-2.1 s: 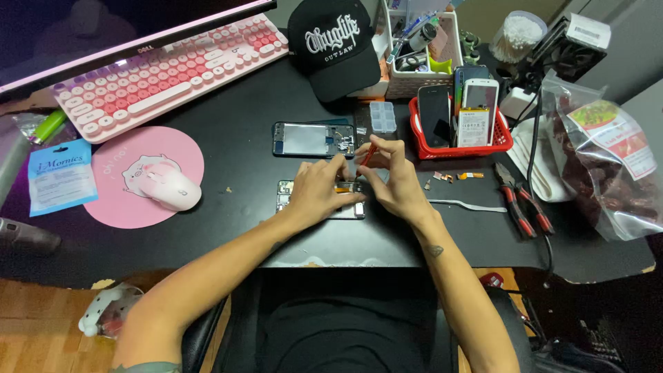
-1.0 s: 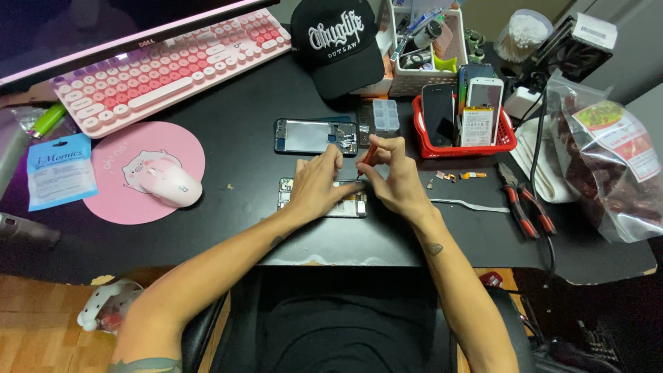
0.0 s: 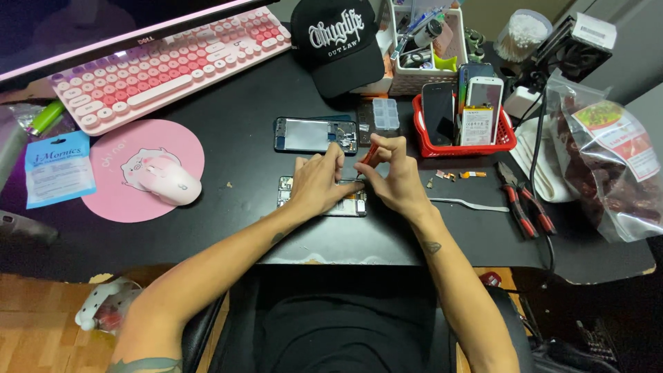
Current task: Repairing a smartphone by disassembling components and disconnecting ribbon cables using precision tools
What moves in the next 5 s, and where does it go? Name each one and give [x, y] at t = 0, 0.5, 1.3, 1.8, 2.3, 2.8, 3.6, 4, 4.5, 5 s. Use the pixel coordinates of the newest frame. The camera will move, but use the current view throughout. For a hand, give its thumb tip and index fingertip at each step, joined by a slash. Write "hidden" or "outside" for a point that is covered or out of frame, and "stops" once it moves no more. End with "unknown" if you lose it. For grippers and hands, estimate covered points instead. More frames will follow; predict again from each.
red precision screwdriver: [369, 156] [370, 157] [368, 157] [369, 158] [400, 149] [390, 179] [383, 193] [376, 208] stops
opened smartphone with orange ribbon cables: [322, 197] [322, 197] [322, 197] [322, 197] [321, 198] [326, 184] stops
left hand: [361, 191]/[340, 168] [364, 202]/[341, 174] [366, 202]/[340, 175] [366, 202]/[341, 175] [348, 229]/[344, 176] [352, 204]/[350, 172] [356, 199]/[351, 174] [361, 194]/[347, 176] [356, 196]/[348, 177] [358, 197]/[346, 181]
right hand: [360, 166]/[373, 137] [364, 169]/[375, 135] [362, 168]/[372, 137] [358, 167]/[375, 136] [397, 154]/[383, 141] [368, 188]/[364, 186] [368, 188]/[370, 187] [367, 191]/[367, 193] [366, 196]/[366, 193] [368, 200]/[366, 193]

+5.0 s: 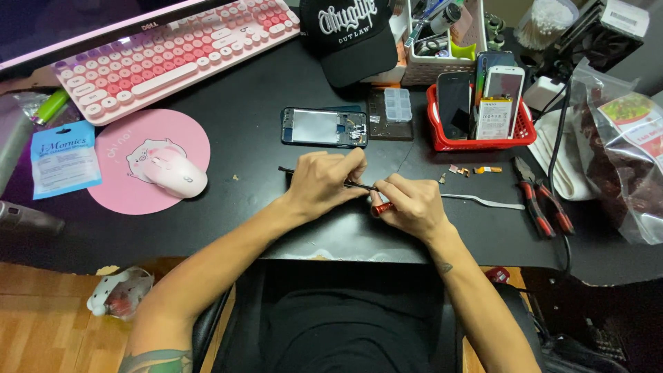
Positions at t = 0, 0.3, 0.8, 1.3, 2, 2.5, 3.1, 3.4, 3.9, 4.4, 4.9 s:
red precision screwdriver: [384, 208] [383, 209] [390, 189] [406, 163] [381, 119] [379, 121] [375, 118] [374, 120] [386, 115] [396, 125] [399, 164]
opened smartphone with orange ribbon cables: [330, 180] [330, 181] [331, 179] [346, 195] stops
left hand: [367, 192]/[355, 176] [365, 193]/[354, 178] [369, 188]/[353, 171] [363, 228]/[368, 176] [371, 182]/[350, 176] [367, 175]/[346, 174] [369, 178]/[355, 175] [381, 229]/[395, 206] [382, 223]/[392, 214] [383, 224]/[390, 213] [373, 182]/[363, 171]
right hand: [377, 195]/[375, 188] [376, 190]/[375, 191] [378, 179]/[378, 184] [395, 166]/[395, 158] [385, 126]/[384, 125] [388, 127]/[387, 127] [376, 127]/[379, 122] [379, 128]/[381, 123] [392, 123]/[391, 112] [400, 133]/[397, 122] [377, 173]/[374, 174]

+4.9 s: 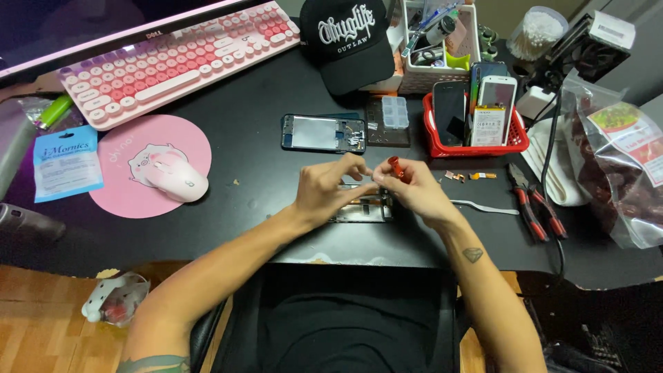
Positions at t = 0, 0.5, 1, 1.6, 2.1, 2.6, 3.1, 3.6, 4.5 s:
red precision screwdriver: [397, 169] [403, 170] [430, 181] [432, 196] [428, 192] [404, 183] [409, 193] [408, 193] [405, 198]
left hand: [371, 186]/[362, 175] [367, 182]/[358, 186] [377, 196]/[361, 195] [383, 203]/[360, 191] [383, 202]/[361, 191] [386, 216]/[375, 200] [389, 221]/[383, 204] [382, 217]/[386, 198] [374, 222]/[382, 191]
right hand: [376, 178]/[372, 179] [379, 174]/[376, 177] [448, 170]/[427, 173] [458, 194]/[437, 191] [450, 189]/[431, 189] [397, 185]/[409, 156] [402, 195]/[412, 169] [405, 193]/[414, 168] [403, 196]/[411, 176]

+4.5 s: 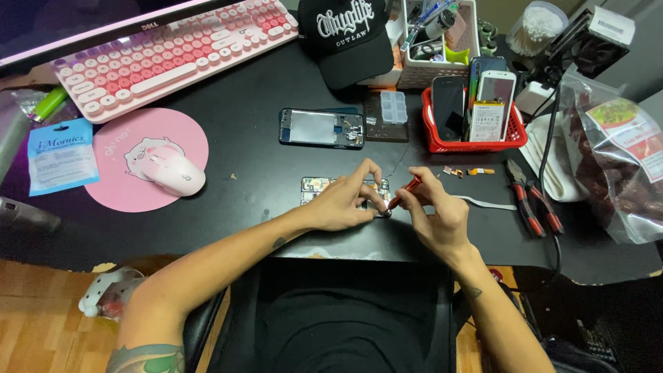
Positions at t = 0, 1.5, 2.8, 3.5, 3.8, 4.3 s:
right hand: [401, 191]/[410, 170] [401, 190]/[408, 175] [401, 193]/[407, 169] [391, 199]/[399, 169] [394, 200]/[396, 164] [393, 204]/[398, 163]

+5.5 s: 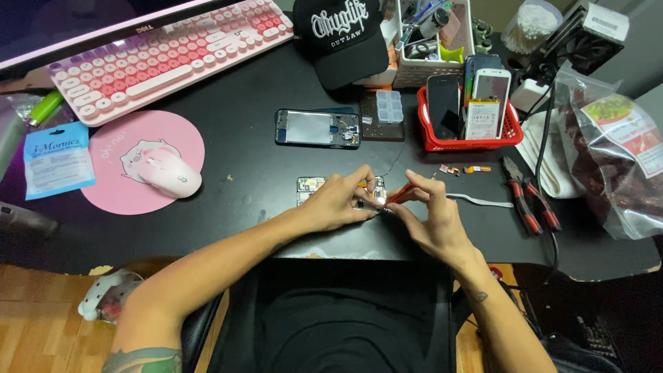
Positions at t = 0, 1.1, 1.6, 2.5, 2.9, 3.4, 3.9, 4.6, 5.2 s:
red precision screwdriver: [399, 193] [396, 189] [396, 192] [391, 195] [389, 192] [397, 190] [401, 185] [420, 172] [419, 173]
left hand: [369, 219]/[370, 193] [370, 218]/[371, 193] [369, 218]/[371, 192] [369, 218]/[370, 193] [370, 218]/[372, 193] [377, 217]/[375, 191] [376, 213]/[377, 196] [376, 212]/[382, 212] [381, 214]/[378, 204]
right hand: [392, 205]/[405, 173] [393, 199]/[400, 165] [381, 201]/[397, 171] [383, 203]/[385, 179] [383, 203]/[388, 169] [386, 202]/[396, 170] [395, 195]/[407, 163] [419, 174]/[438, 143] [417, 175]/[435, 146]

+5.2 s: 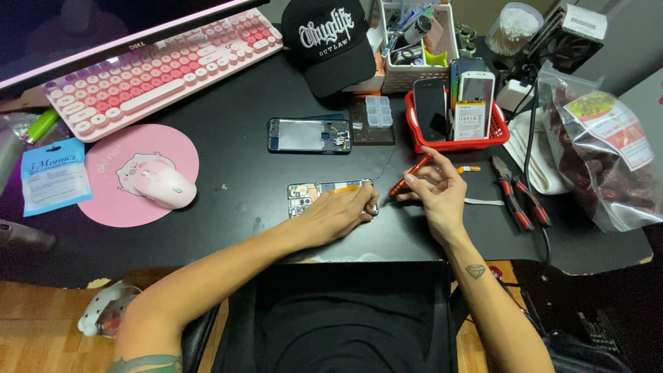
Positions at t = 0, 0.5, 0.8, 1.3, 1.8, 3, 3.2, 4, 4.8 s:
left hand: [373, 217]/[370, 207] [372, 210]/[370, 205] [356, 146]/[352, 134] [359, 129]/[363, 112] [360, 132]/[362, 113] [353, 155]/[369, 147] [356, 170]/[363, 167] [363, 212]/[357, 189] [370, 216]/[365, 186]
right hand: [407, 177]/[424, 148] [406, 177]/[420, 150] [403, 179]/[414, 152] [403, 179]/[415, 152] [403, 180]/[415, 152] [402, 180]/[413, 151] [403, 179]/[414, 152] [418, 171]/[439, 142] [402, 186]/[424, 155]

